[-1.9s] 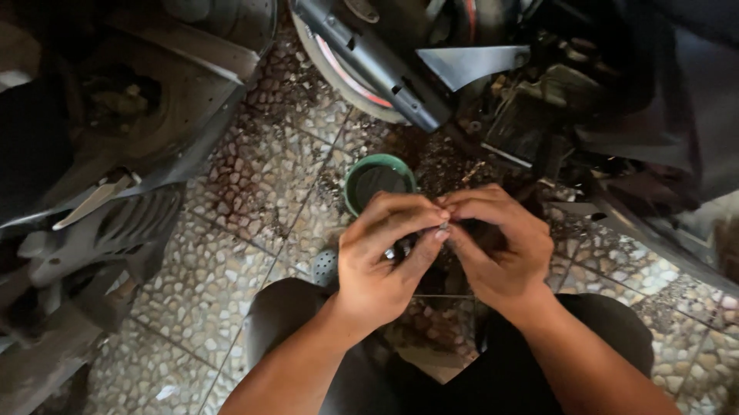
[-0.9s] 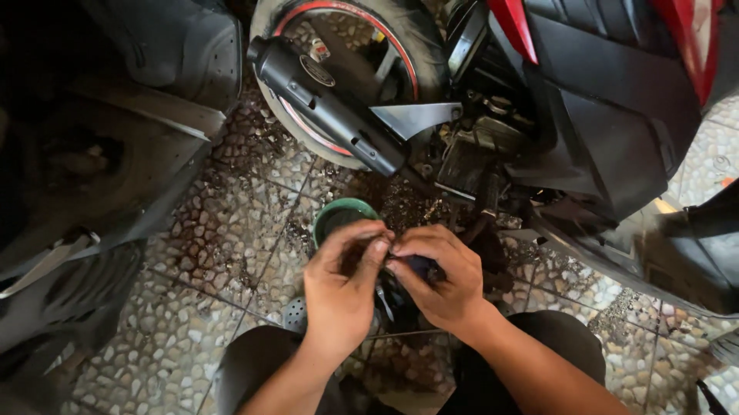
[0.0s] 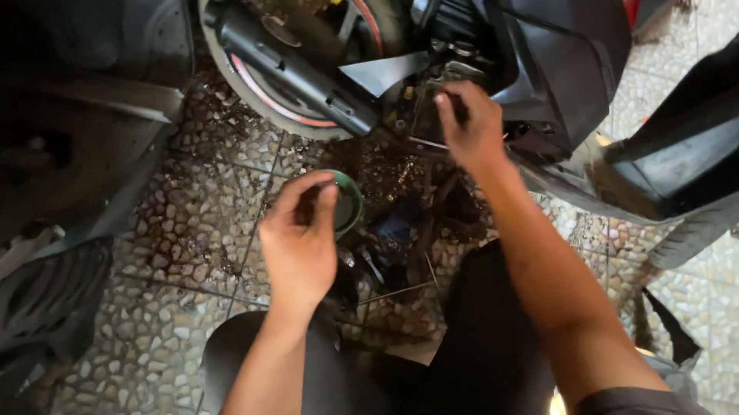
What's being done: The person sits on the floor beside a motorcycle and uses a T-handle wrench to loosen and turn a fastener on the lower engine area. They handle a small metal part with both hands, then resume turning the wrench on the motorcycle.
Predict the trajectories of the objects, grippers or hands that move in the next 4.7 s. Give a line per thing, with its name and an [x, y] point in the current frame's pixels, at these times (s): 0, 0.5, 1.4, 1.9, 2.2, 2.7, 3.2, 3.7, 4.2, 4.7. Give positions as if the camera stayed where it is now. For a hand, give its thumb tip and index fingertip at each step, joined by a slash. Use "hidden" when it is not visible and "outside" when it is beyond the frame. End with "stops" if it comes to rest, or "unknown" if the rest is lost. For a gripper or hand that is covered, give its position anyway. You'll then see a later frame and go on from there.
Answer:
left hand: [330, 189]/[328, 175] [366, 141]/[364, 131] [350, 185]/[352, 176] [353, 203]/[351, 191] [355, 197]/[349, 188] [345, 208]/[341, 204] [360, 238]/[353, 233] [384, 284]/[376, 281] [397, 271]/[399, 266] [389, 280]/[391, 273]
right hand: [439, 96]/[445, 89] [451, 106]/[456, 124] [455, 106]/[457, 125] [459, 102]/[457, 122] [461, 102]/[456, 122] [488, 102]/[474, 113] [467, 110]/[468, 127] [490, 114]/[489, 133] [468, 161]/[467, 172] [422, 249]/[416, 245]

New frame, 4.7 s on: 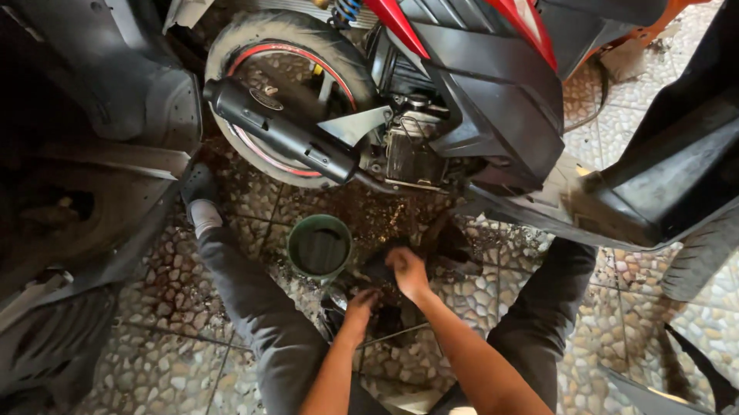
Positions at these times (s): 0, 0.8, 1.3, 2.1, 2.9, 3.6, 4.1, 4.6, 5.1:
metal T-handle wrench: [398, 333] [398, 333] [398, 333] [381, 321] [373, 293] [354, 263] [371, 278] [376, 282] [393, 271]
left hand: [375, 295]/[379, 290] [360, 291]/[363, 289] [353, 290]/[357, 289] [359, 294]/[356, 293] [358, 279]/[359, 277] [331, 212]/[334, 207] [357, 223]/[363, 222] [376, 224]/[378, 221] [401, 208]/[404, 210]
right hand: [397, 256]/[392, 254] [410, 342]/[406, 316] [413, 315]/[420, 293] [401, 298]/[405, 292] [369, 335]/[378, 345] [353, 344]/[367, 348] [352, 354]/[361, 353] [353, 356]/[361, 353] [369, 330]/[378, 337]

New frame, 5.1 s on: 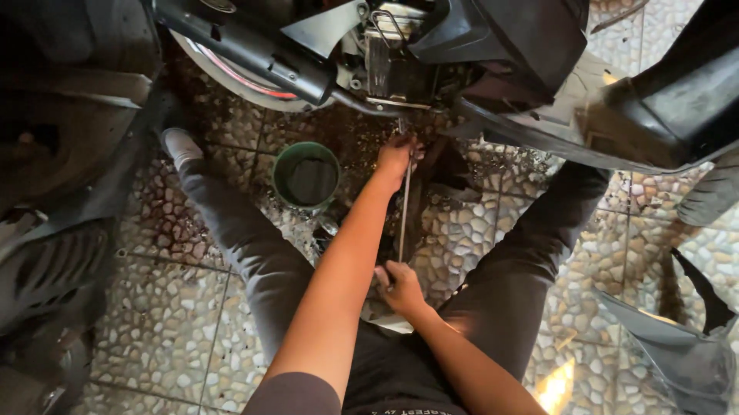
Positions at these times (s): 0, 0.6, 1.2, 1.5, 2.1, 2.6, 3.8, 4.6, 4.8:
metal T-handle wrench: [404, 211] [411, 199] [409, 190] [408, 187] [399, 183] [408, 188] [433, 176] [440, 173] [444, 172]
left hand: [416, 138]/[419, 141] [418, 133]/[425, 133] [419, 131]/[421, 131] [417, 127]/[419, 125] [413, 124]/[418, 124] [416, 129]/[420, 130] [432, 113]/[436, 112] [431, 113]/[434, 115] [432, 121]/[440, 125]
right hand: [378, 271]/[388, 277] [400, 252]/[399, 266] [425, 231]/[406, 251] [433, 224]/[412, 240] [447, 205]/[417, 221] [444, 220]/[425, 234] [486, 209]/[464, 222] [492, 210]/[488, 221] [483, 216]/[487, 220]

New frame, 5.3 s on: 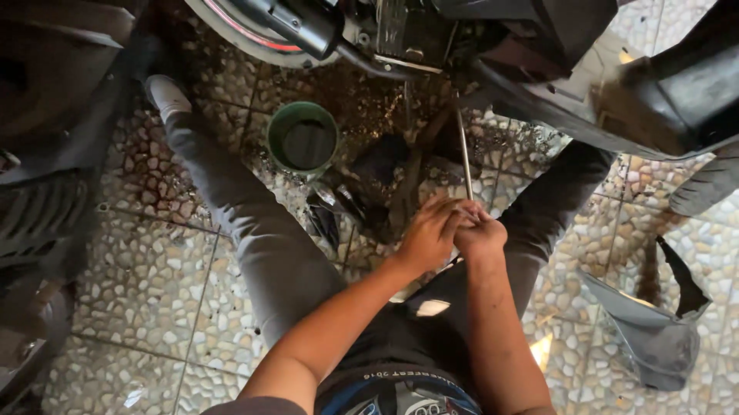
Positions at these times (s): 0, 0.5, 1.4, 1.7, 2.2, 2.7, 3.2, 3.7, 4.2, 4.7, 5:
metal T-handle wrench: [465, 156] [471, 158] [474, 178] [478, 177] [485, 179] [486, 183] [480, 182] [485, 186] [485, 187] [473, 189] [479, 185]
left hand: [459, 216]/[466, 203] [503, 221]/[507, 203] [466, 150]/[476, 146] [469, 147]/[477, 146] [474, 139]/[483, 143] [475, 139]/[481, 146] [470, 139]/[477, 145] [471, 136]/[478, 140] [471, 133]/[477, 139] [463, 134]/[469, 141] [466, 131]/[473, 136]
right hand: [477, 204]/[479, 205] [494, 227]/[498, 212] [493, 228]/[478, 224] [477, 234]/[492, 227] [523, 233]/[520, 215] [514, 232]/[531, 195] [463, 263]/[474, 212] [443, 266]/[444, 226] [478, 249]/[482, 226] [530, 236]/[536, 206] [510, 241]/[518, 236]

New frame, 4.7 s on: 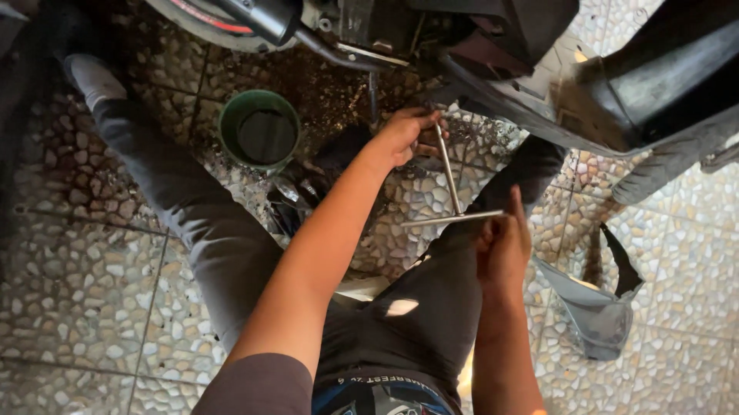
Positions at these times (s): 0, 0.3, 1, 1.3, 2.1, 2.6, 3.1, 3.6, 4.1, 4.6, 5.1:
metal T-handle wrench: [447, 167] [452, 164] [380, 188] [328, 249] [322, 233] [309, 231] [299, 210] [291, 213] [296, 209] stops
left hand: [438, 111]/[443, 119] [440, 108]/[446, 113] [385, 157]/[385, 167] [322, 204]/[324, 205] [309, 193]/[310, 193] [286, 192]/[287, 194] [284, 197]/[292, 200] [281, 206]/[289, 205] [289, 203]/[292, 202] stops
right hand: [502, 214]/[507, 185] [482, 219]/[489, 214] [464, 180]/[462, 194] [424, 77]/[420, 86] [446, 75]/[447, 76] [428, 75]/[426, 83] [432, 66]/[436, 68] [432, 51]/[435, 55] [437, 58]/[445, 59] [439, 50]/[447, 57] [439, 57]/[444, 56]

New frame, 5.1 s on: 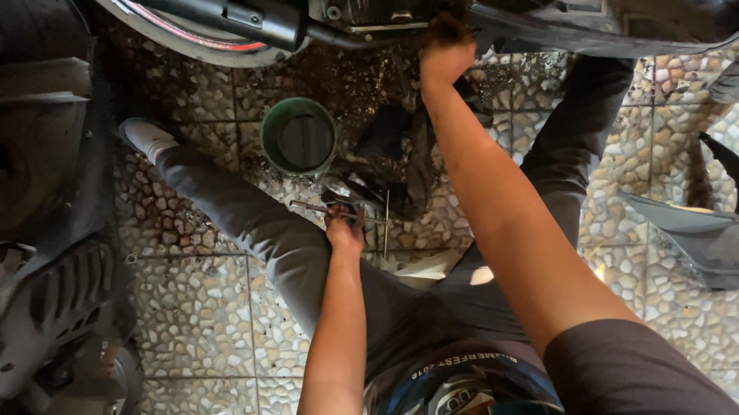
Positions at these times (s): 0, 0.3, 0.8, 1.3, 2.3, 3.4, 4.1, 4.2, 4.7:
metal T-handle wrench: [341, 213] [341, 212] [340, 210] [341, 213] [344, 212] [342, 211] [380, 186] [396, 187] [419, 162]
left hand: [333, 209]/[335, 208] [338, 209]/[336, 206] [335, 207]/[335, 206] [334, 210]/[336, 208] [336, 208]/[339, 205] [335, 209]/[338, 207] [345, 150]/[355, 155] [362, 135]/[374, 138] [405, 102]/[423, 104]
right hand: [439, 20]/[444, 16] [438, 18]/[452, 15] [439, 21]/[456, 22] [438, 12]/[438, 19] [430, 22]/[432, 16] [438, 14]/[442, 26] [424, 233]/[423, 199] [428, 244]/[424, 215] [431, 235]/[428, 214]

